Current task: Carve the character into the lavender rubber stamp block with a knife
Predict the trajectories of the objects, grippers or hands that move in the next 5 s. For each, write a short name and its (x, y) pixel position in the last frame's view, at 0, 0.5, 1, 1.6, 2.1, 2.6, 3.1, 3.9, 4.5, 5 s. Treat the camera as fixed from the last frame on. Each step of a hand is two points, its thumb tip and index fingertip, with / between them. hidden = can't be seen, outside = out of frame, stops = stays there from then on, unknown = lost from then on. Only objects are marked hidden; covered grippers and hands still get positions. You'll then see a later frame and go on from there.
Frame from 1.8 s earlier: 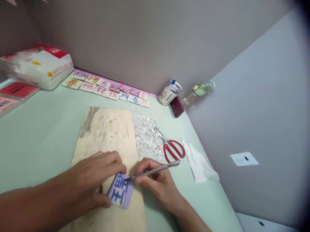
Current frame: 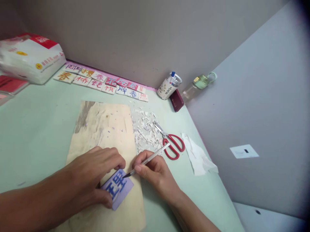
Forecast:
silver craft knife: (147, 160) (147, 160) (147, 159) (147, 159) (147, 160) (148, 159) (148, 161) (147, 208) (153, 184) (154, 168)
left hand: (107, 194)/(120, 177) (107, 195)/(120, 176) (111, 191)/(121, 174) (107, 197)/(120, 176) (107, 196)/(120, 175) (107, 198)/(121, 175) (108, 201)/(119, 176) (111, 194)/(119, 177) (111, 191)/(117, 176) (110, 191)/(117, 176)
right hand: (134, 166)/(136, 168) (136, 164)/(138, 167) (135, 163)/(138, 165) (135, 163)/(139, 166) (134, 165)/(137, 168) (135, 161)/(139, 166) (134, 164)/(138, 170) (127, 191)/(135, 201) (128, 179)/(137, 186) (133, 169)/(140, 172)

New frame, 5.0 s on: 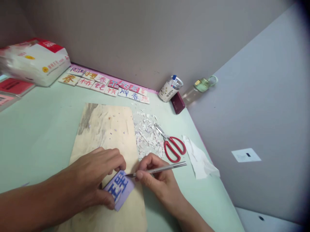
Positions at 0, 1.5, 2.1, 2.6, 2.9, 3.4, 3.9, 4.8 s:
lavender rubber stamp block with blue character: (119, 189) (118, 189) (117, 188) (120, 185) (119, 185) (121, 183) stops
silver craft knife: (156, 170) (158, 193) (145, 214) (159, 206) (156, 207) (143, 211) (133, 216) (149, 211)
left hand: (111, 193)/(118, 178) (108, 198)/(119, 178) (110, 196)/(119, 179) (111, 191)/(116, 180) (98, 192)/(111, 181) (111, 189)/(109, 182) (117, 194)/(114, 178) (110, 192)/(115, 173)
right hand: (135, 172)/(142, 174) (134, 186)/(142, 190) (130, 191)/(135, 202) (130, 183)/(138, 194) (129, 184)/(136, 194) (128, 189)/(132, 201) (122, 196)/(124, 210) (129, 195)/(132, 205)

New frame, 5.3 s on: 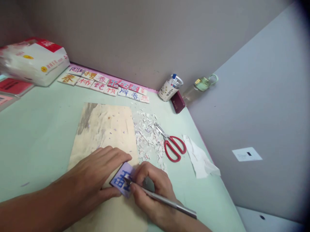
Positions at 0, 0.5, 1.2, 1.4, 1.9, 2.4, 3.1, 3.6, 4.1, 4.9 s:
silver craft knife: (161, 198) (158, 204) (157, 206) (156, 208) (156, 209) (155, 210) (145, 217) (157, 208) (154, 211) (157, 205)
left hand: (117, 183)/(131, 163) (118, 181)/(130, 168) (117, 180)/(129, 167) (116, 180)/(128, 168) (116, 180)/(128, 168) (115, 180)/(128, 168) (114, 180)/(128, 169) stops
right hand: (134, 185)/(141, 190) (131, 186)/(136, 193) (131, 188)/(136, 196) (130, 191)/(135, 198) (129, 193)/(135, 200) (130, 189)/(134, 198) (125, 195)/(127, 210) (132, 188)/(135, 195) (130, 189)/(133, 198) (126, 194)/(129, 197)

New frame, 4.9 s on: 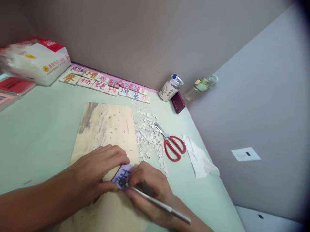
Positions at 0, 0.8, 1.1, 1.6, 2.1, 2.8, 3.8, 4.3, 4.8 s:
lavender rubber stamp block with blue character: (124, 177) (124, 178) (124, 177) (124, 178) (124, 177) (128, 173) stops
silver craft knife: (157, 203) (157, 202) (156, 204) (156, 204) (157, 200) (161, 199) (163, 202) (165, 201) (166, 207)
left hand: (115, 179)/(128, 169) (113, 178)/(128, 165) (114, 177)/(128, 166) (117, 178)/(128, 166) (115, 177)/(127, 166) (114, 180)/(126, 166) (122, 175)/(130, 179) (123, 177)/(130, 177) (122, 176)/(129, 176)
right hand: (127, 192)/(130, 195) (130, 186)/(130, 191) (130, 185)/(129, 190) (130, 186)/(133, 193) (131, 183)/(132, 190) (135, 181)/(140, 188) (136, 183)/(143, 191) (138, 181)/(146, 190) (139, 181)/(145, 193)

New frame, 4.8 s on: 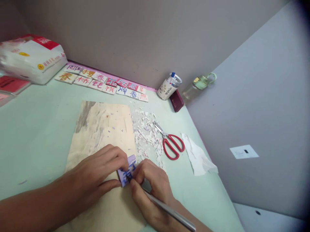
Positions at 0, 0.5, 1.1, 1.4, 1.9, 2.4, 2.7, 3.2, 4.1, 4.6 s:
silver craft knife: (163, 206) (161, 203) (147, 212) (153, 210) (162, 206) (163, 206) (160, 207) (151, 212) (155, 209) (151, 210)
right hand: (137, 180)/(142, 192) (135, 180)/(141, 191) (132, 187)/(133, 201) (126, 199)/(126, 213) (135, 183)/(140, 194) (136, 181)/(140, 192) (134, 182)/(137, 191) (132, 186)/(132, 200) stops

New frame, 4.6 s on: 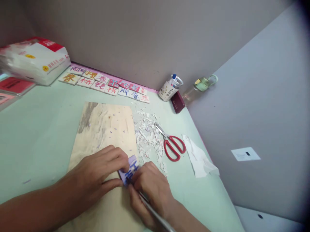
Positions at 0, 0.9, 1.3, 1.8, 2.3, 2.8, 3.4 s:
silver craft knife: (153, 211) hidden hidden (145, 210) (177, 180) (157, 185) (140, 179)
left hand: (125, 176)/(124, 177) (123, 175)/(130, 175) (123, 173)/(129, 176) (123, 173)/(125, 182) (124, 172)/(123, 184) (125, 171)/(124, 179) (121, 175)/(124, 180)
right hand: (135, 185)/(135, 201) (121, 208)/(124, 217) (121, 206)/(123, 216) (131, 187)/(133, 204) (146, 168)/(150, 172) (134, 182)/(137, 154) (124, 180)/(129, 157)

